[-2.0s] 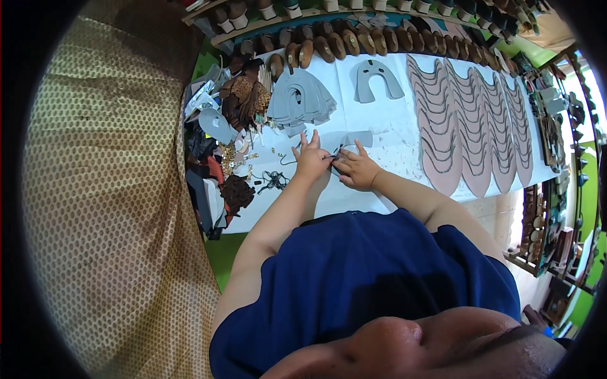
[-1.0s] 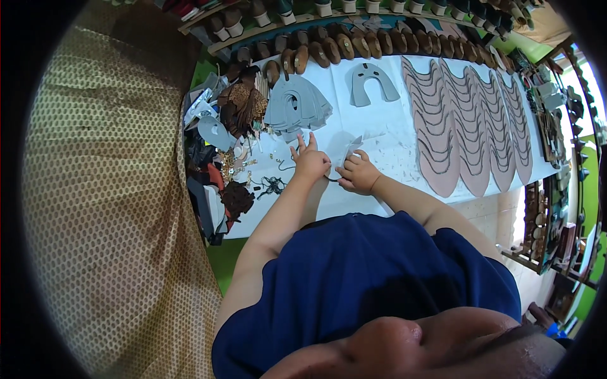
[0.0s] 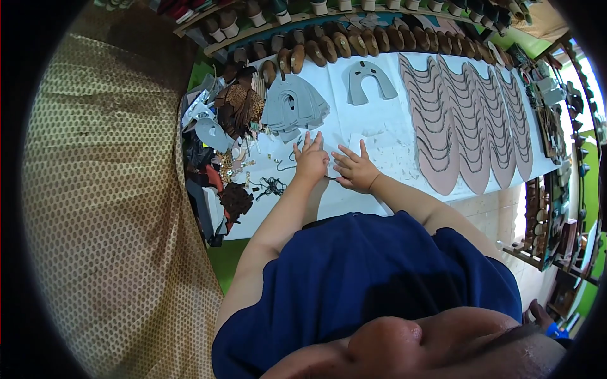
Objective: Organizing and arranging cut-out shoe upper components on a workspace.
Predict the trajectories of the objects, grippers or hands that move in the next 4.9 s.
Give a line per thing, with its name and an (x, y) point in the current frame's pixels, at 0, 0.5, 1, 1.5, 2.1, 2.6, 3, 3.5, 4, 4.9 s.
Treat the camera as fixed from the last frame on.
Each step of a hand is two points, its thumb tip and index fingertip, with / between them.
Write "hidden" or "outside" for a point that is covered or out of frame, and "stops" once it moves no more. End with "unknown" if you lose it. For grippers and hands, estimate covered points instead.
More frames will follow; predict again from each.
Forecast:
gray U-shaped shoe upper with black tabs: (331, 163) (331, 165) (333, 167) (328, 160) (337, 159) (323, 159) (324, 162) (324, 162) (335, 166) (363, 77)
left hand: (325, 162)/(326, 163) (324, 158)/(324, 160) (327, 180)/(331, 164) (321, 156)/(313, 146) (334, 172)/(332, 150) (319, 181)/(303, 160) (282, 197)/(257, 189) (283, 198)/(261, 189) (283, 200)/(261, 190) (280, 204)/(261, 191)
right hand: (341, 181)/(338, 170) (342, 181)/(338, 170) (340, 177)/(340, 147) (343, 165)/(347, 137) (352, 146)/(352, 138) (331, 177)/(326, 149) (331, 181)/(322, 151) (331, 179)/(319, 152) (332, 155)/(325, 151) (373, 73)/(371, 70)

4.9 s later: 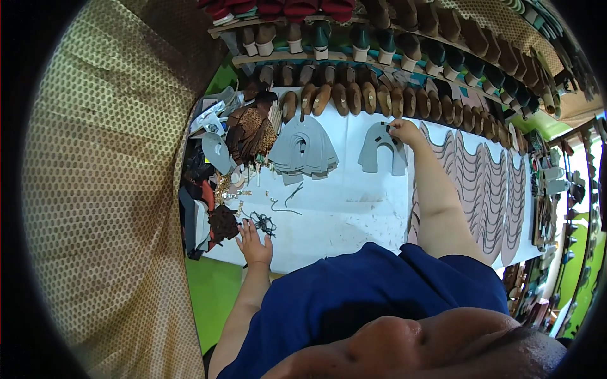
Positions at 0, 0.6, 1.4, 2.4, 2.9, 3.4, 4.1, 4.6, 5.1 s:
gray U-shaped shoe upper with one tab: (303, 130) (303, 130) (299, 129) (343, 224) (314, 222) (313, 221) (310, 226) stops
left hand: (266, 237)/(250, 220) (266, 240)/(249, 223) (269, 237)/(248, 220) (268, 234)/(248, 217) (268, 233)/(246, 217) (268, 229)/(257, 214) (213, 220)/(212, 217) (226, 215)/(224, 210) (219, 207)/(218, 207)
right hand: (390, 134)/(389, 130) (367, 138)/(380, 119) (304, 130)/(310, 108) (330, 222)/(326, 219) (324, 239)/(310, 219) (328, 229)/(321, 205) (352, 210)/(358, 191) (354, 224)/(361, 210) (349, 228)/(356, 215)

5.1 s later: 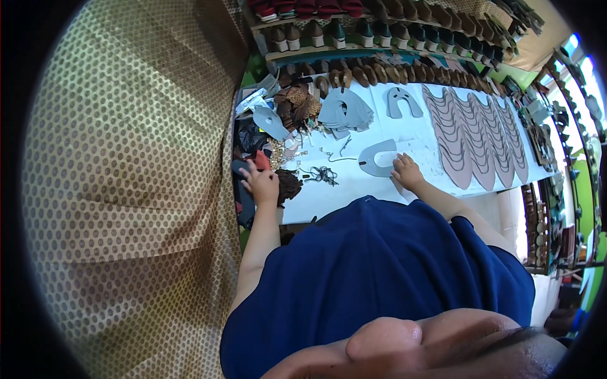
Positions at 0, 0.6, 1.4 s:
left hand: (274, 174)/(273, 175) (342, 140)/(339, 139) (363, 178)/(363, 165)
right hand: (393, 173)/(396, 162) (346, 142)/(342, 139) (371, 163)/(370, 161)

